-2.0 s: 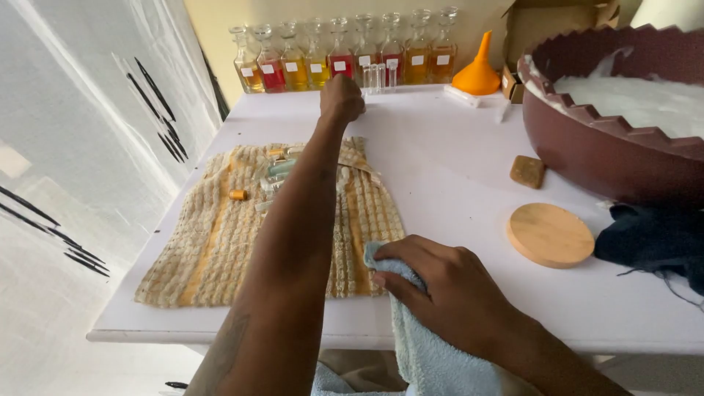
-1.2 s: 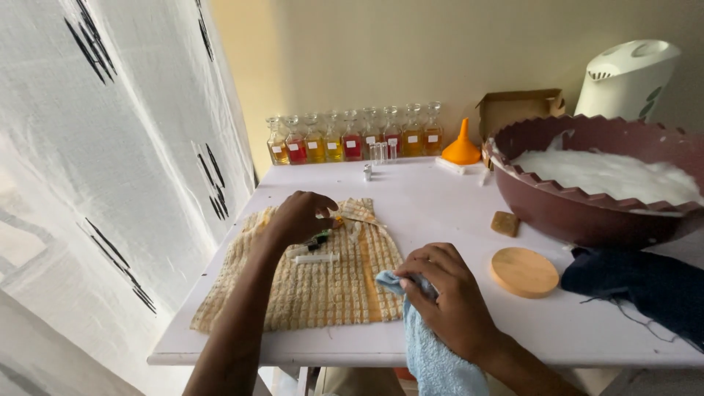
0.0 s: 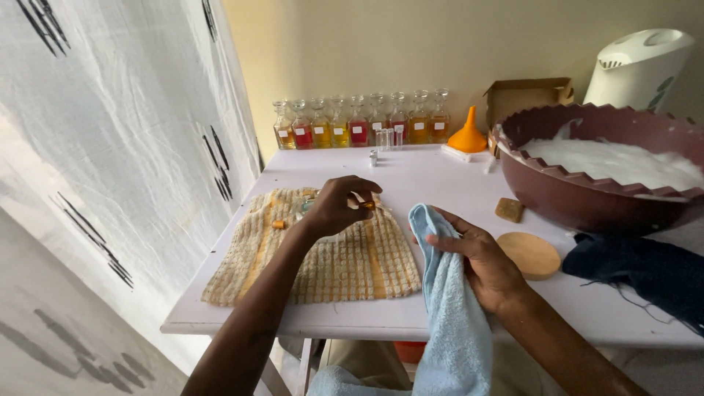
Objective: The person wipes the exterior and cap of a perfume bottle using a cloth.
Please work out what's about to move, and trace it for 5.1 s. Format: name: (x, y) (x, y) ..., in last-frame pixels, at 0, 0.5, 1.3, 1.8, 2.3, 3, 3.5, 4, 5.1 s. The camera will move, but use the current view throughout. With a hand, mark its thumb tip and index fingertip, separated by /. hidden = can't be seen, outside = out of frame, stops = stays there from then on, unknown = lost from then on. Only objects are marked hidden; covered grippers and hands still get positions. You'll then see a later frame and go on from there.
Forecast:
light blue cloth: (453, 314) (459, 318) (458, 317) (472, 311) (491, 332) (502, 323) (504, 326) (502, 314) (496, 334)
gold perfume bottle cap: (367, 205) (368, 205) (396, 209) (359, 216) (405, 242) (431, 228) (450, 242) (436, 256) (424, 263)
left hand: (370, 212)/(381, 192) (370, 210)/(380, 198) (402, 217)/(405, 199) (388, 231)/(385, 208) (445, 286)/(441, 245) (444, 274)/(442, 260) (448, 285)/(451, 290) (426, 308)/(449, 304) (451, 299)/(449, 292)
right hand: (428, 240)/(422, 211) (443, 212)/(415, 214) (426, 233)/(432, 220) (465, 225)/(456, 201) (507, 281)/(497, 261) (471, 301)/(481, 250) (490, 316)/(478, 287) (480, 306)/(491, 294) (475, 298)/(475, 277)

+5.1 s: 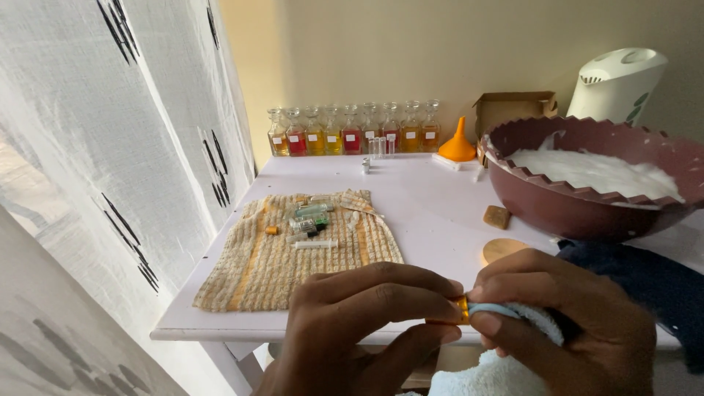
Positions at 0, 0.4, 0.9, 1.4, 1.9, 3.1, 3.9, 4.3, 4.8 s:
light blue cloth: (500, 358) (491, 360) (486, 362) (473, 363) (479, 364) (480, 362) (476, 365) (469, 367) (480, 376)
gold perfume bottle cap: (453, 310) (433, 291) (441, 309) (433, 276) (438, 288) (432, 293) (430, 302) (434, 301) (448, 322)
left hand: (459, 326)/(457, 318) (442, 306)/(433, 289) (456, 337)/(444, 300) (446, 293)/(428, 273) (460, 313)/(444, 297) (450, 320)/(441, 277) (457, 337)/(440, 293) (457, 319)/(443, 292) (448, 332)/(460, 315)
right hand: (478, 320)/(477, 298) (476, 320)/(460, 295) (474, 310)/(484, 302) (448, 306)/(466, 292) (482, 303)/(468, 284) (453, 304)/(458, 303) (469, 307)/(470, 295) (473, 326)/(462, 307) (465, 332)/(498, 326)

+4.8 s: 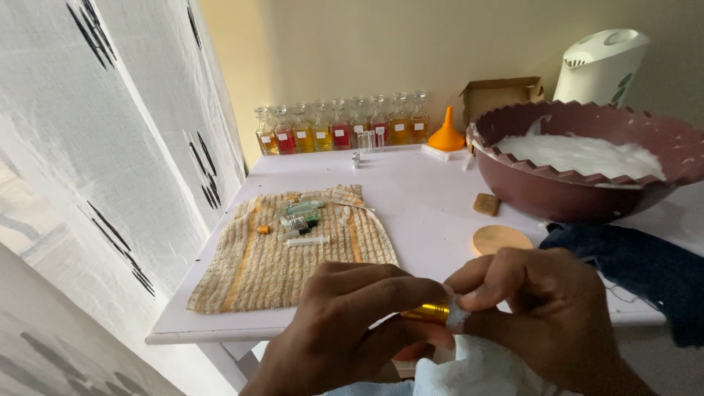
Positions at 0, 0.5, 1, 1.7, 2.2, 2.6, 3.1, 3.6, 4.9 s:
light blue cloth: (468, 363) (443, 339) (463, 333) (460, 338) (457, 333) (448, 345) (472, 344) (428, 336) (468, 355)
gold perfume bottle cap: (429, 312) (389, 259) (414, 254) (413, 270) (401, 258) (410, 267) (422, 291) (388, 245) (418, 282)
left hand: (429, 322)/(442, 304) (412, 282)/(395, 251) (402, 270)/(405, 251) (411, 288)/(409, 268) (400, 275)/(408, 240) (408, 274)/(419, 256) (416, 289)/(431, 283) (387, 247)/(393, 243) (421, 289)/(426, 276)
right hand: (452, 321)/(484, 314) (421, 313)/(428, 283) (441, 256)/(444, 234) (433, 281)/(438, 261) (433, 267)/(443, 256) (437, 280)/(437, 267) (433, 296)/(457, 274) (393, 293)/(409, 254) (437, 296)/(454, 301)

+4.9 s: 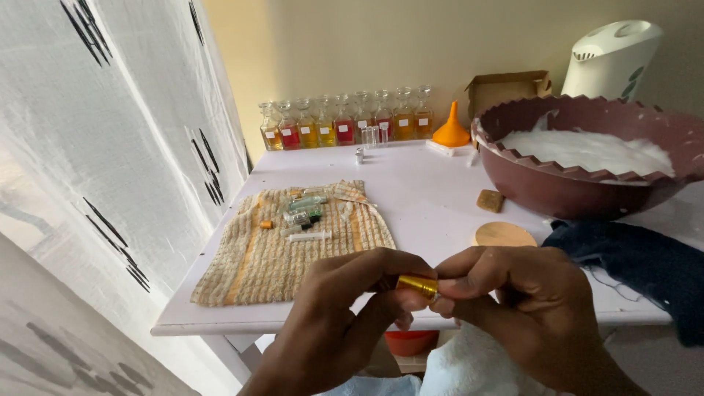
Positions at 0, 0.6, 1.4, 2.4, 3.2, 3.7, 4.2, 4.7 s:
light blue cloth: (468, 361) (461, 363) (457, 353) (443, 350) (448, 346) (457, 341) (409, 370) (398, 336)
gold perfume bottle cap: (417, 286) (403, 297) (415, 269) (389, 254) (391, 260) (393, 271) (352, 311) (355, 306)
left hand: (420, 294)/(425, 280) (404, 300)/(419, 292) (423, 278)/(423, 259) (411, 257)/(358, 283) (410, 272)/(392, 262) (413, 288)/(408, 266) (294, 219)/(392, 195) outside/(397, 263)
right hand: (437, 300)/(454, 305) (428, 301)/(425, 288) (445, 273)/(434, 254) (427, 273)/(427, 262) (422, 273)/(418, 252) (415, 272)/(408, 273) (382, 323)/(368, 303) (388, 331)/(372, 320)

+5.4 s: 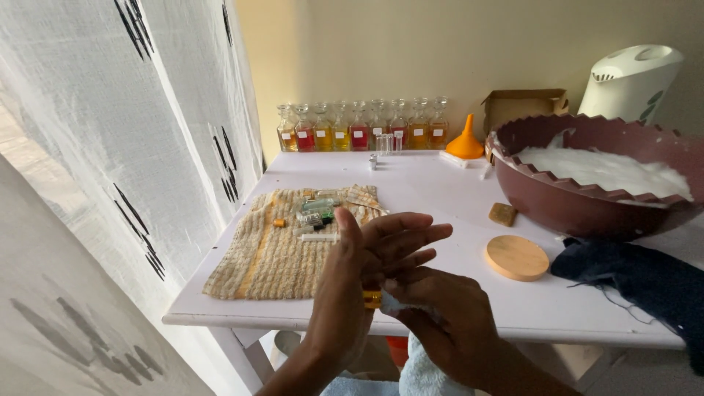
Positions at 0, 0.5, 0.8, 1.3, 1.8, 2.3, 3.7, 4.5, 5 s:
light blue cloth: (424, 365) (431, 367) (457, 365) (436, 373) (429, 363) (440, 355) (443, 363) (441, 343) (445, 354)
gold perfume bottle cap: (372, 297) (372, 294) (371, 292) (371, 289) (381, 283) (392, 277) hidden (408, 288) (407, 302)
left hand: (338, 213)/(430, 223) (396, 306)/(470, 256) (438, 360)/(466, 271) (353, 200)/(437, 232) (399, 293)/(457, 267) (386, 271)/(449, 229) (406, 221)/(427, 213) (425, 264)/(436, 202) (426, 288)/(459, 205)
right hand: (394, 309)/(391, 295) (394, 304)/(406, 311) (396, 284)/(407, 292) (391, 305)/(388, 294) (389, 296)/(413, 316) (399, 292)/(411, 282) (392, 305)/(388, 287) (419, 293)/(416, 286) (410, 303)/(407, 306)

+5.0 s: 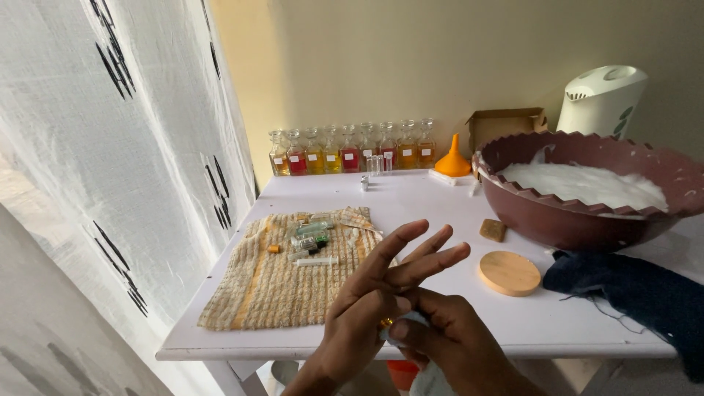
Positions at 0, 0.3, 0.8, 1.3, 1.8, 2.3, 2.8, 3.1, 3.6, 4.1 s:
light blue cloth: (427, 374) (422, 376) (387, 339) (402, 351) (385, 321) (396, 333) (406, 341) (424, 344) (434, 358) (426, 361)
gold perfume bottle cap: (386, 323) (376, 304) (373, 336) (375, 330) (377, 324) (379, 318) (367, 306) (377, 288) hidden hidden
left hand: (400, 309)/(427, 228) (380, 249)/(423, 230) (394, 258)/(437, 254) (393, 263)/(439, 249) (388, 263)/(349, 319) (369, 278)/(362, 318) (352, 272)/(348, 309) (371, 253)/(373, 310) (385, 269)/(358, 319) (378, 300)/(355, 332)
right hand: (391, 325)/(389, 327) (390, 325)/(387, 313) (379, 338)/(376, 334) (386, 336)/(371, 334) (375, 325)/(385, 318) (377, 326)/(371, 337) (374, 324)/(382, 302) (386, 321)/(393, 293) (410, 317)/(401, 300) (396, 334)/(414, 324)

